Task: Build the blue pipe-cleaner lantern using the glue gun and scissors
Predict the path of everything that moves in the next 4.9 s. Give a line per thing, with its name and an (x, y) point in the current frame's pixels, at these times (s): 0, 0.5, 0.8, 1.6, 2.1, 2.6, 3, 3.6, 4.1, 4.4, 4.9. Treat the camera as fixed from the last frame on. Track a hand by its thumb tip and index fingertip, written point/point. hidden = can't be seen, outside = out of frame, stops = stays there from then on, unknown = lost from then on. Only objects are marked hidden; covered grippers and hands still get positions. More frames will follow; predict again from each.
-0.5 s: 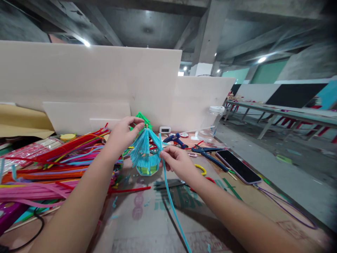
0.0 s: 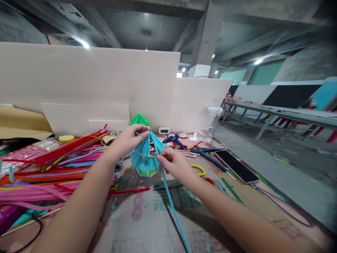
long blue pipe cleaner: (170, 198) (171, 199) (171, 199) (182, 182) stops
dark blue glue gun: (173, 141) (173, 141) (173, 141) (173, 141) (177, 134) (184, 119) (182, 128) (180, 134) stops
right hand: (157, 157)/(160, 163) (158, 156)/(159, 161) (159, 157)/(161, 163) (180, 145)/(181, 140) (176, 140)/(177, 141) (182, 129)/(179, 133) (177, 143)/(177, 146) (171, 148)/(176, 144) (172, 148)/(176, 143) (172, 148)/(177, 144) (172, 148)/(174, 141)

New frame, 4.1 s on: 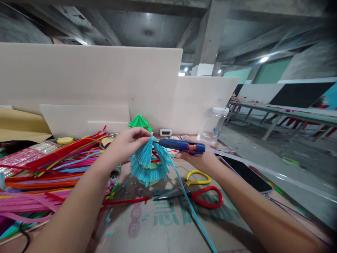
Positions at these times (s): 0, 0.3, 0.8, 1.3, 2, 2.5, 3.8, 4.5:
dark blue glue gun: (184, 146) (184, 145) (183, 146) (183, 146) (182, 147) (182, 150) (182, 153) (187, 147)
right hand: (173, 155)/(178, 148) (173, 155)/(179, 149) (173, 154)/(175, 145) (173, 154)/(174, 145) (173, 155)/(175, 150) (174, 158)/(175, 155) (174, 164)/(176, 154) (184, 167)/(184, 161)

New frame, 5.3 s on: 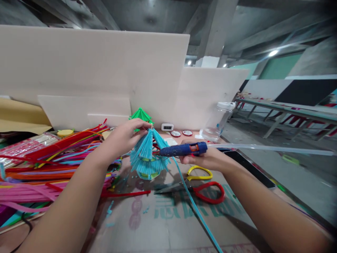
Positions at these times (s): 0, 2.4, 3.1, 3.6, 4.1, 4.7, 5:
right hand: (181, 162)/(181, 158) (174, 162)/(182, 157) (176, 161)/(182, 157) (175, 162)/(181, 158) (174, 167)/(182, 160) stops

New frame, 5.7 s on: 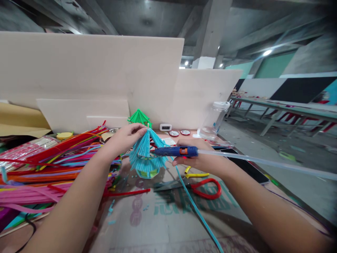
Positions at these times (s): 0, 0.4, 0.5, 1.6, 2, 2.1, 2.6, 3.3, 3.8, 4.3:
dark blue glue gun: (177, 151) (178, 151) (177, 151) (181, 147) (180, 149) (180, 149) (180, 149) (180, 148) (181, 146) (181, 144)
right hand: (171, 163)/(179, 156) (172, 163)/(179, 156) (172, 163)/(179, 156) (176, 160)/(172, 149) (173, 161)/(177, 155) (174, 160)/(178, 154) (174, 161)/(178, 152) (173, 160)/(177, 150) (174, 157)/(178, 147) (174, 156)/(177, 144)

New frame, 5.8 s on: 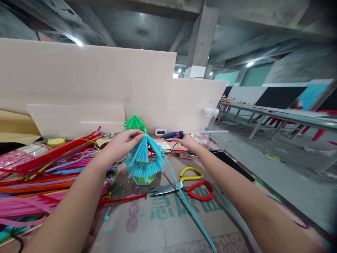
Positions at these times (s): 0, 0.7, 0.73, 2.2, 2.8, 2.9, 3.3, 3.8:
long blue pipe cleaner: (183, 197) (183, 197) (183, 197) (187, 199) (199, 183) (198, 184) (201, 207) (181, 187)
left hand: (145, 136)/(146, 137) (144, 136)/(145, 137) (144, 136)/(145, 137) (154, 140)/(150, 143) (145, 132)/(140, 137) (145, 130)/(141, 136) (151, 138)/(147, 143) (139, 127)/(140, 127)
right hand: (173, 140)/(175, 141) (178, 145)/(179, 149) (177, 147)/(178, 152) (157, 155)/(155, 161) (164, 161)/(166, 164) (165, 163)/(167, 165) (160, 160)/(159, 168) (164, 149)/(165, 155)

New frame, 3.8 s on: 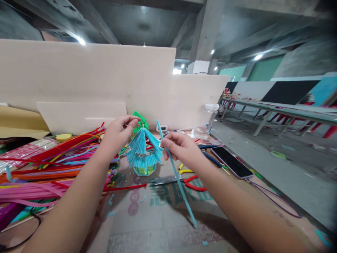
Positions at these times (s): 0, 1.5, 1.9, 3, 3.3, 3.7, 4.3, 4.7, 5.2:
long blue pipe cleaner: (176, 175) (172, 188) (173, 188) (162, 189) (165, 189) (165, 190) (153, 190) (154, 189) (146, 189)
left hand: (139, 121)/(140, 121) (146, 130)/(148, 130) (147, 130)/(148, 130) (147, 132)/(146, 130) (147, 133)/(146, 130) (148, 133)/(146, 130) (148, 136)/(145, 129) (147, 138)/(145, 130) (151, 136)/(149, 130)
right hand: (161, 140)/(163, 147) (153, 151)/(155, 158) (153, 150)/(154, 157) (151, 156)/(152, 164) (148, 157)/(150, 165) (147, 157)/(148, 165) (146, 157)/(147, 165) (147, 158)/(149, 167) (162, 143)/(162, 141)

